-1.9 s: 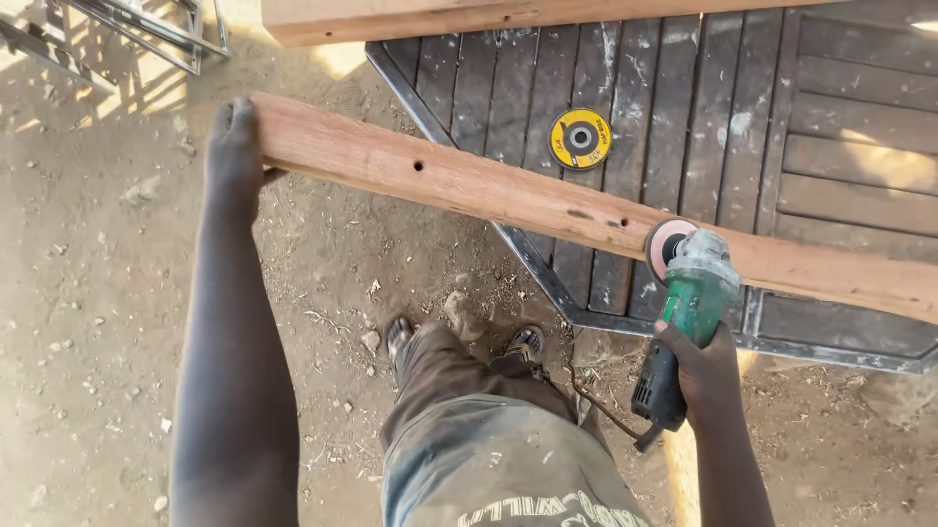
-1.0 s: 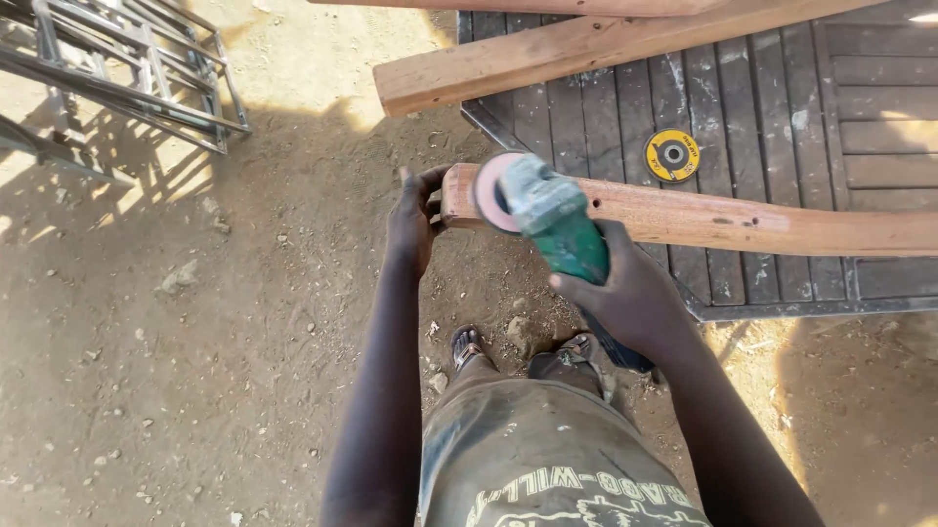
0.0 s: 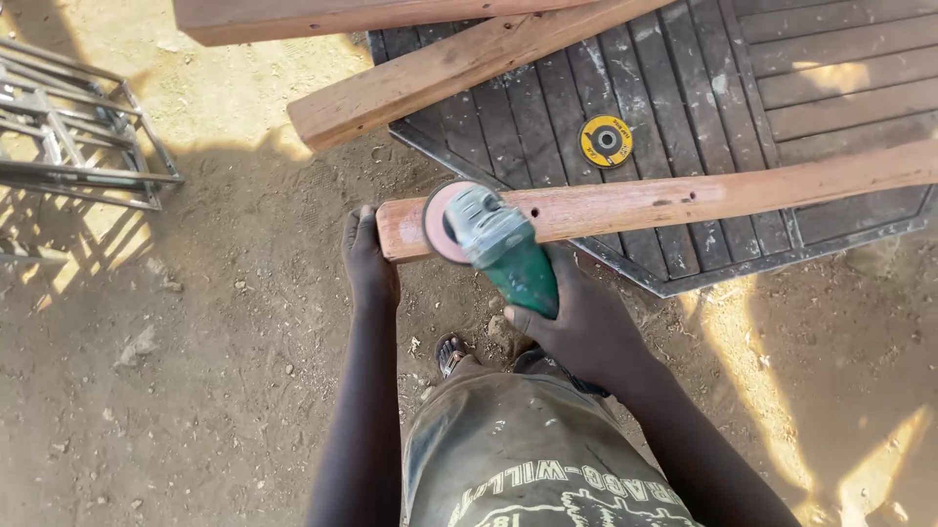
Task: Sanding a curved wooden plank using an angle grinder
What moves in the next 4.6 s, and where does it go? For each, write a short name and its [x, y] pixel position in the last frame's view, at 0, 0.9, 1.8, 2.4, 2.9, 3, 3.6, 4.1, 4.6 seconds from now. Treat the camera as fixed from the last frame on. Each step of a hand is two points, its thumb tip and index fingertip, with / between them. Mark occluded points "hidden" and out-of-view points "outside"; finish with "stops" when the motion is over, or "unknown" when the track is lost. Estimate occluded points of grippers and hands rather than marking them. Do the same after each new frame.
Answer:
green angle grinder: [519, 272] [525, 235] [495, 255] [473, 268] [489, 290] [529, 289] [629, 267] [644, 237] [893, 206]
long curved wooden plank: [689, 201] [682, 201] [650, 210] [655, 205] [669, 196] [676, 195] [687, 194] [703, 198] [686, 206]
left hand: [367, 207]/[379, 213] [371, 214]/[382, 217] [375, 207]/[390, 206] [375, 205]/[389, 206] [363, 201]/[387, 209] [356, 202]/[380, 215] [366, 180]/[369, 209] [384, 197]/[389, 201] [349, 214]/[366, 228]
right hand: [509, 307]/[541, 244] [505, 257]/[543, 221] [477, 295]/[519, 224] [458, 305]/[494, 235] [479, 332]/[510, 257] [511, 330]/[551, 263] [595, 280]/[650, 255] [636, 264]/[664, 207] [878, 231]/[932, 201]

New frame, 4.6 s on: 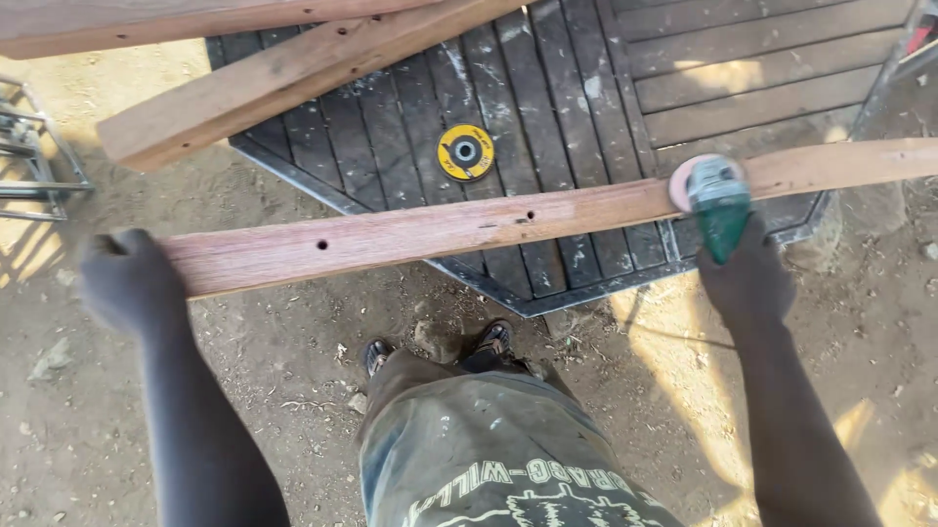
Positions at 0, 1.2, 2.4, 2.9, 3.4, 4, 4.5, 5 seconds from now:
green angle grinder: [721, 222] [643, 247] [556, 285] [646, 289] [422, 278] [622, 250] [781, 228] [773, 233]
left hand: [118, 244]/[143, 258] [139, 223]/[140, 239] [144, 221]/[139, 240] [143, 218]/[139, 240] [140, 210]/[144, 233] [131, 221]/[147, 238] [375, 203]/[358, 203] [524, 244]/[515, 190]
right hand: [704, 249]/[760, 216] [621, 257]/[653, 244] [537, 316]/[564, 297] [627, 300]/[654, 299] [415, 318]/[439, 279] [603, 269]/[635, 259] [750, 257]/[795, 245] [749, 259]/[803, 239]

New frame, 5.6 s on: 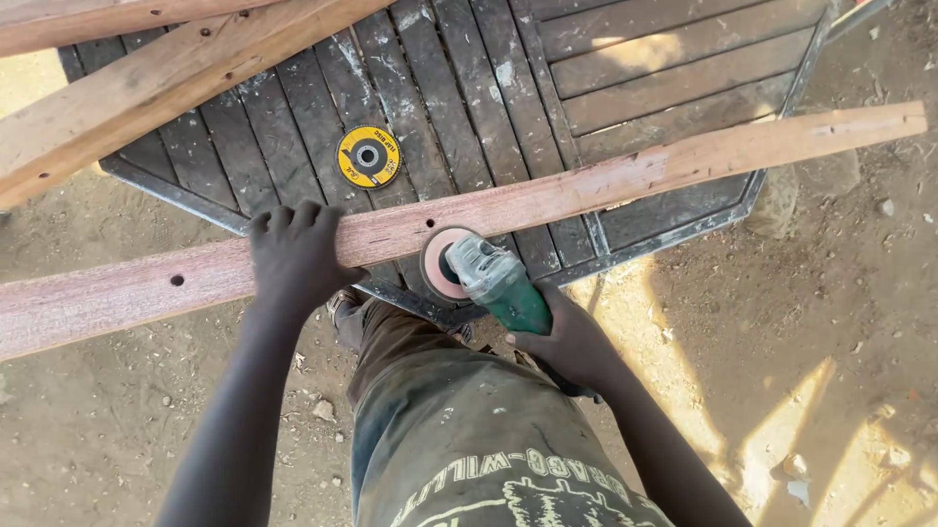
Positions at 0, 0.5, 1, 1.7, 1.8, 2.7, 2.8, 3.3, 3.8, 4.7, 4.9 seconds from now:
green angle grinder: [513, 302] [700, 241] [592, 241] [749, 210] [697, 218] [625, 206] [671, 193] [690, 231] [775, 212] [704, 241] [625, 250]
long curved wooden plank: [447, 220] [447, 223] [450, 221] [454, 222] [451, 222] [450, 222] [450, 221] [461, 220] [468, 217] stops
left hand: [361, 275]/[338, 213] [361, 275]/[335, 221] [369, 274]/[330, 227] [397, 270]/[361, 210] [407, 266]/[386, 215] [428, 258]/[403, 211] [429, 258]/[402, 212] [446, 246]/[424, 205] [459, 245]/[434, 201] [439, 247]/[434, 209] [450, 251]/[435, 203]
right hand: [503, 339]/[524, 282] [677, 274]/[728, 248] [576, 268]/[613, 237] [723, 226]/[765, 222] [680, 241]/[722, 219] [615, 236]/[655, 203] [652, 223]/[694, 202] [673, 257]/[712, 239] [747, 225]/[790, 229] [681, 267]/[729, 245] [612, 276]/[657, 243]

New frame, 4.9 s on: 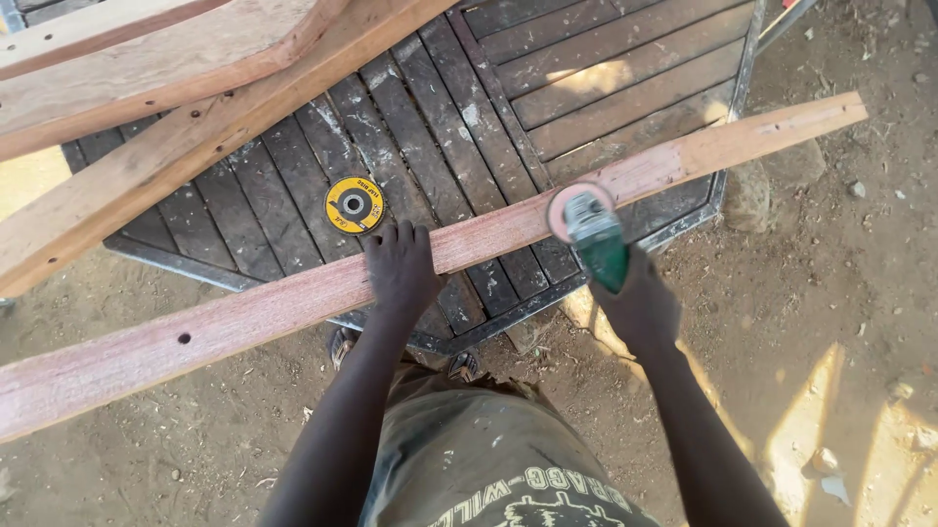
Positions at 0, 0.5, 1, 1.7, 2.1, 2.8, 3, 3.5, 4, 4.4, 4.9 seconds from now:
green angle grinder: [602, 258] [464, 306] [149, 411] [353, 362] [329, 364] [175, 406] [358, 365] [560, 290] [737, 237] [590, 264] [617, 223]
long curved wooden plank: [454, 246] [449, 251] [404, 270] [405, 280] [407, 275] [365, 287] [405, 274] [439, 251] [477, 241] [450, 248] [450, 248]
left hand: [441, 282]/[421, 238] [195, 296]/[150, 295] outside/[5, 368] outside/[19, 343] outside/[7, 348] outside outside [262, 306]/[205, 278] [484, 244]/[456, 228] [631, 297]/[610, 318] [665, 229]/[627, 243]
right hand: [594, 283]/[631, 248] [447, 328]/[488, 288] [132, 458]/[179, 369] [310, 380]/[384, 334] [289, 380]/[355, 351] [147, 450]/[206, 362] [323, 389]/[389, 331] [536, 311]/[567, 292] [709, 254]/[753, 242] [588, 295]/[606, 261] [591, 241]/[614, 229]

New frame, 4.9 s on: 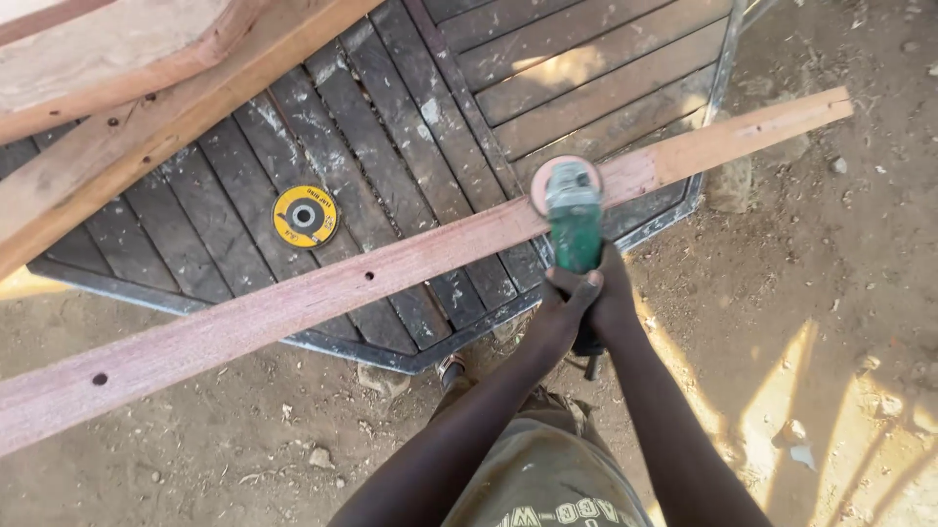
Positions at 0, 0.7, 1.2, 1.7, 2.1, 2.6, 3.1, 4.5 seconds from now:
green angle grinder: [576, 242] [671, 220] [806, 192] [752, 213] [792, 191] [658, 244] [529, 314] [500, 305]
left hand: [617, 267]/[584, 267] [742, 245]/[661, 245] [868, 212]/[767, 219] [826, 220]/[754, 235] [886, 204]/[789, 217] [733, 254]/[685, 263] [574, 333]/[535, 332] [540, 330]/[487, 318]
right hand: [547, 264]/[574, 245] [647, 242]/[665, 234] [766, 204]/[754, 202] [772, 224]/[753, 199] [823, 187]/[790, 188] [666, 279]/[680, 236] [519, 344]/[527, 290] [520, 301]/[511, 279]

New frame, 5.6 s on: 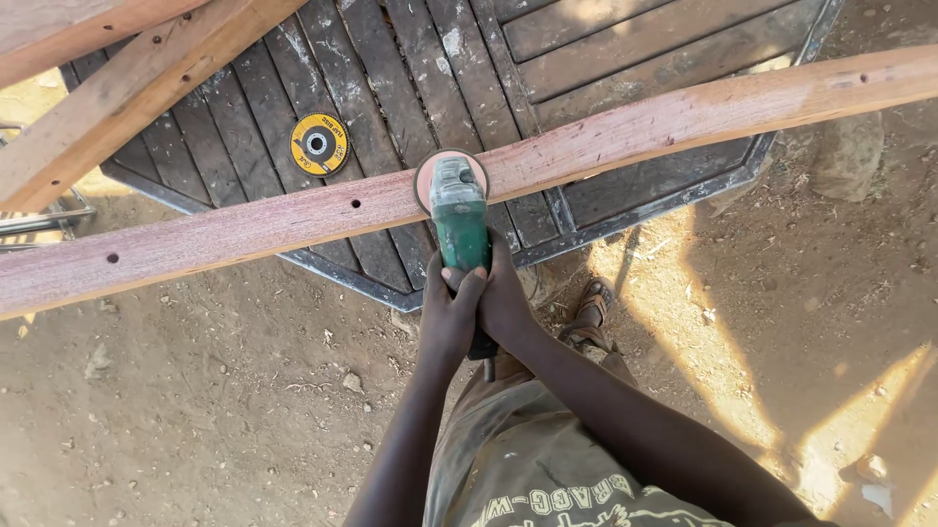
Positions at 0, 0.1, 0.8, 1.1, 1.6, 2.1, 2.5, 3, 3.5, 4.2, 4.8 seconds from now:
green angle grinder: [463, 237] [469, 233] [665, 192] [657, 207] [850, 159] outside [899, 155] outside [878, 125] outside [820, 99]
long curved wooden plank: [399, 198] [399, 198] [399, 198] [399, 198] [399, 198] [406, 197] [385, 208] [382, 211] [388, 209] [387, 210] [396, 206]
left hand: [488, 263]/[449, 241] [495, 256]/[455, 234] [694, 224]/[632, 200] [712, 231]/[624, 216] outside/[803, 176] [637, 115]/[627, 106] [576, 134]/[555, 138] [567, 121]/[550, 138] [571, 119]/[552, 138] [563, 124]/[549, 141] [557, 129]/[550, 139]
right hand: [452, 253]/[477, 219] [452, 245]/[481, 209] [645, 203]/[672, 193] [633, 226]/[662, 198] [829, 168]/[833, 157] outside [871, 185]/[908, 150] outside [856, 153]/[879, 111] outside [805, 131]/[827, 72]

